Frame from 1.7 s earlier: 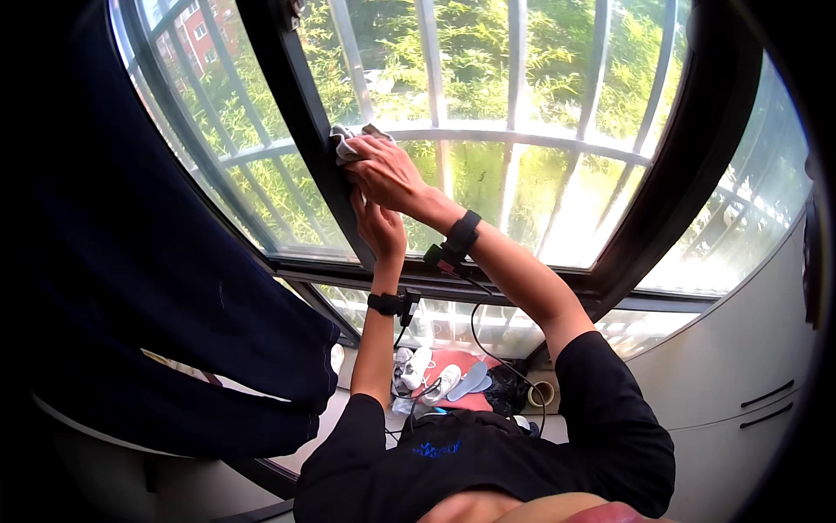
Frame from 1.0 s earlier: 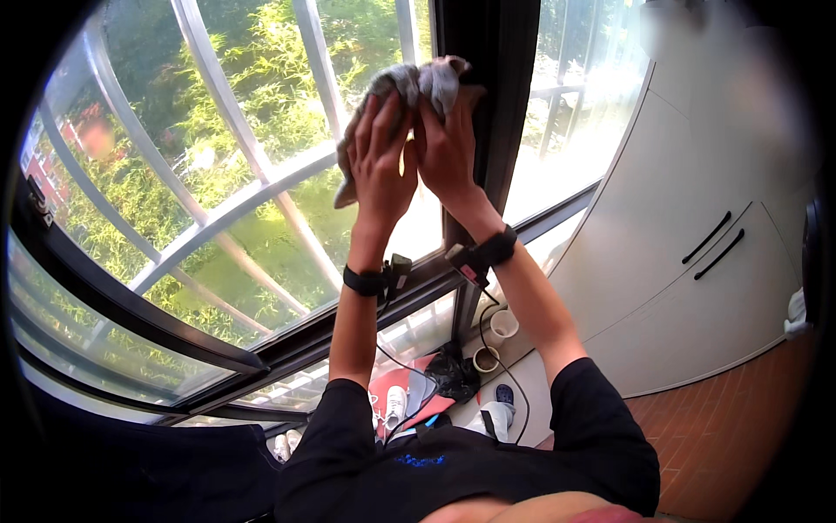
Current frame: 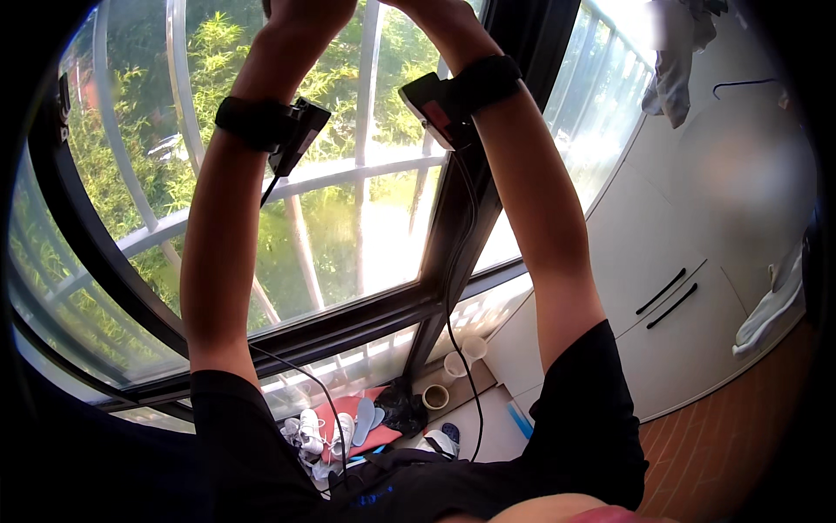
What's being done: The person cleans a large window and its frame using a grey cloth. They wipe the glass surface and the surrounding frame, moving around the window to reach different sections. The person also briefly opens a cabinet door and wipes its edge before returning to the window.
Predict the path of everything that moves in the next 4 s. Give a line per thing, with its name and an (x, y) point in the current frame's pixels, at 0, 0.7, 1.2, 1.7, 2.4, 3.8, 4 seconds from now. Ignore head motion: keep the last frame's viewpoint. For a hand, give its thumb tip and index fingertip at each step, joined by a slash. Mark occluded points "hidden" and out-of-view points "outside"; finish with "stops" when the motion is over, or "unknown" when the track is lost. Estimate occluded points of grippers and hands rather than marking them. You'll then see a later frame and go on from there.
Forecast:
grey cloth: (372, 181) (403, 177) (250, 150) (102, 148) (343, 247) hidden hidden
left hand: outside (365, 210)/(387, 185) unknown
right hand: outside (383, 203)/(406, 167) unknown

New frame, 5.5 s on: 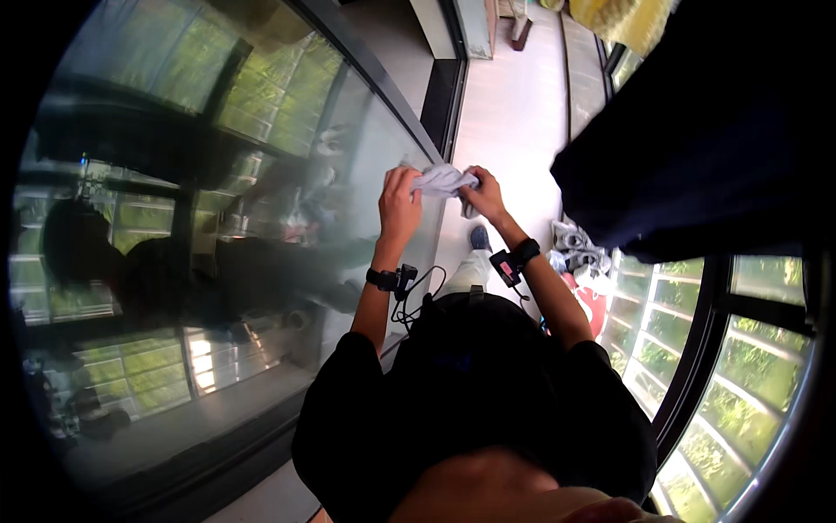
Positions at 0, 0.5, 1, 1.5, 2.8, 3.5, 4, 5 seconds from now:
grey cloth: (443, 182) (295, 1) (331, 49) (319, 40) outside outside outside outside
left hand: (414, 186)/(416, 172) (338, 19)/outside (373, 81)/(352, 70) (354, 41)/(331, 40) outside outside outside outside
right hand: (457, 184)/(461, 175) (297, 7)/outside (338, 63)/(327, 19) (343, 42)/(316, 32) outside outside outside outside

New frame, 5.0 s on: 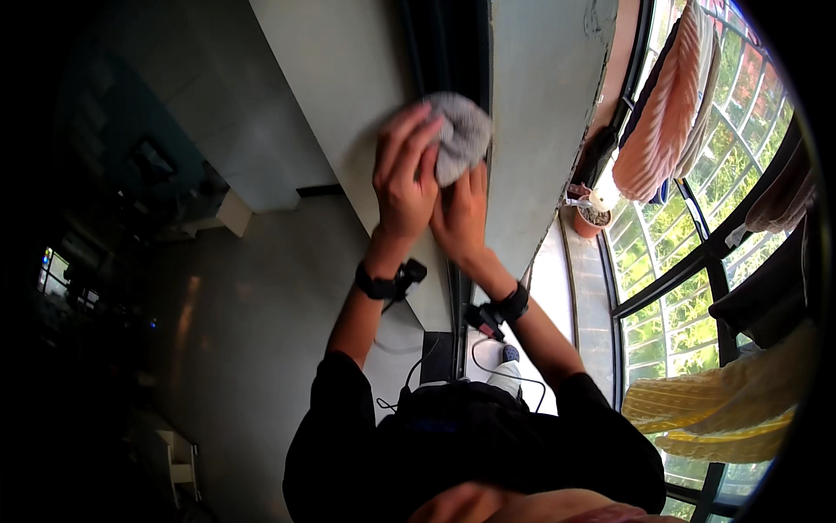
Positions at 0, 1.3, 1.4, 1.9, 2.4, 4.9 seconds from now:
grey cloth: (456, 133) (478, 93) (451, 70) (456, 202) (443, 68) hidden
left hand: (430, 140)/(439, 118) (497, 126)/(439, 77) (463, 62)/(402, 16) (458, 215)/(450, 192) (420, 99)/(370, 71) unknown
right hand: (436, 184)/(448, 147) (476, 143)/(515, 85) (476, 100)/(509, 40) (468, 221)/(479, 189) (478, 112)/(493, 50) unknown

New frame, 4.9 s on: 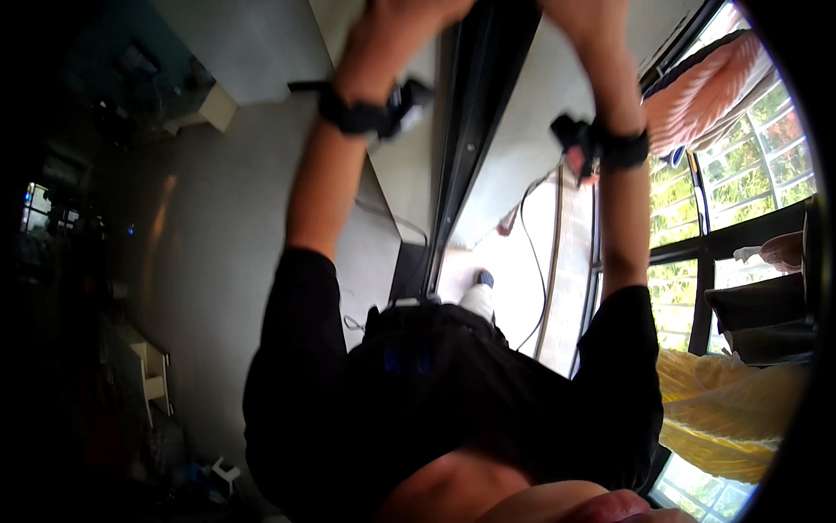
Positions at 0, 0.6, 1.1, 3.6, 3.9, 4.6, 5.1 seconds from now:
grey cloth: hidden (460, 64) (502, 68) hidden hidden (470, 157) (465, 187)

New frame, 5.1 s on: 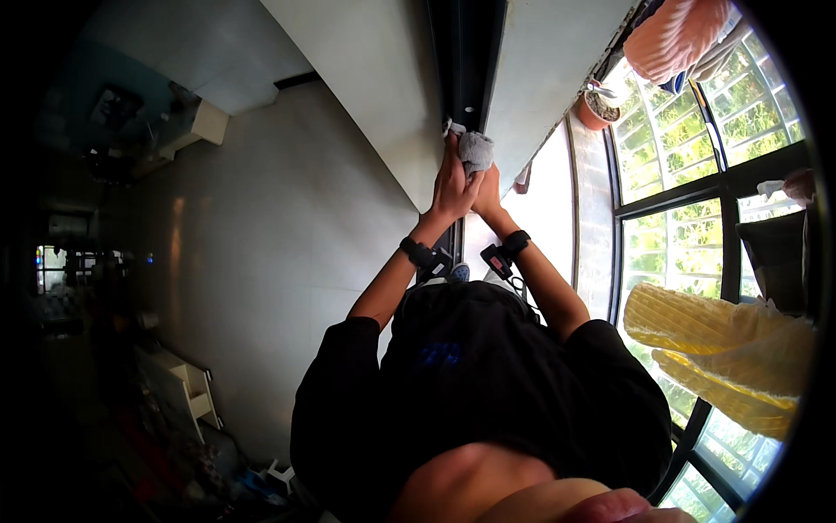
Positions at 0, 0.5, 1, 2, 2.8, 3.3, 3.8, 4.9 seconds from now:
grey cloth: (473, 149) (484, 31) (450, 109) (435, 91) (444, 71) (450, 55) (457, 79) (469, 146)
left hand: (483, 169)/(451, 131) (495, 57)/outside (464, 131)/(448, 94) (419, 98)/(428, 90) unknown
right hand: (454, 172)/(461, 144) (453, 63)/(456, 19) (445, 127)/(457, 80) (424, 117)/(444, 67) unknown

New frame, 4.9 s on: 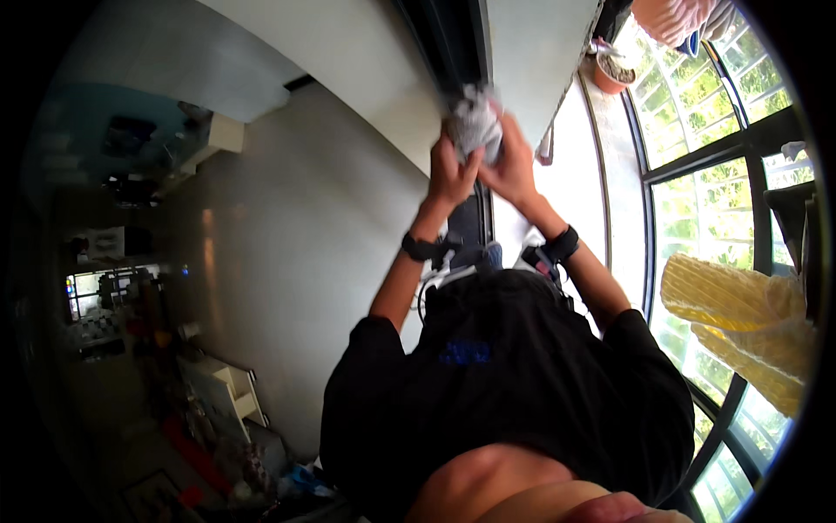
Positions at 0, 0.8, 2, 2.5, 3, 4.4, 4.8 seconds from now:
grey cloth: (475, 123) (494, 130) (504, 132) (479, 112) (469, 134) (481, 152) (457, 101)
left hand: (484, 146)/(467, 114) (505, 142)/(488, 120) (506, 146)/(491, 127) (480, 132)/(456, 104) (468, 146)/(454, 129) (477, 147)/(465, 135) (446, 108)/(426, 84)
right hand: (473, 151)/(490, 99) (489, 137)/(496, 112) (489, 146)/(493, 125) (465, 138)/(479, 102) (461, 149)/(471, 119) (471, 164)/(471, 159) (452, 108)/(456, 112)

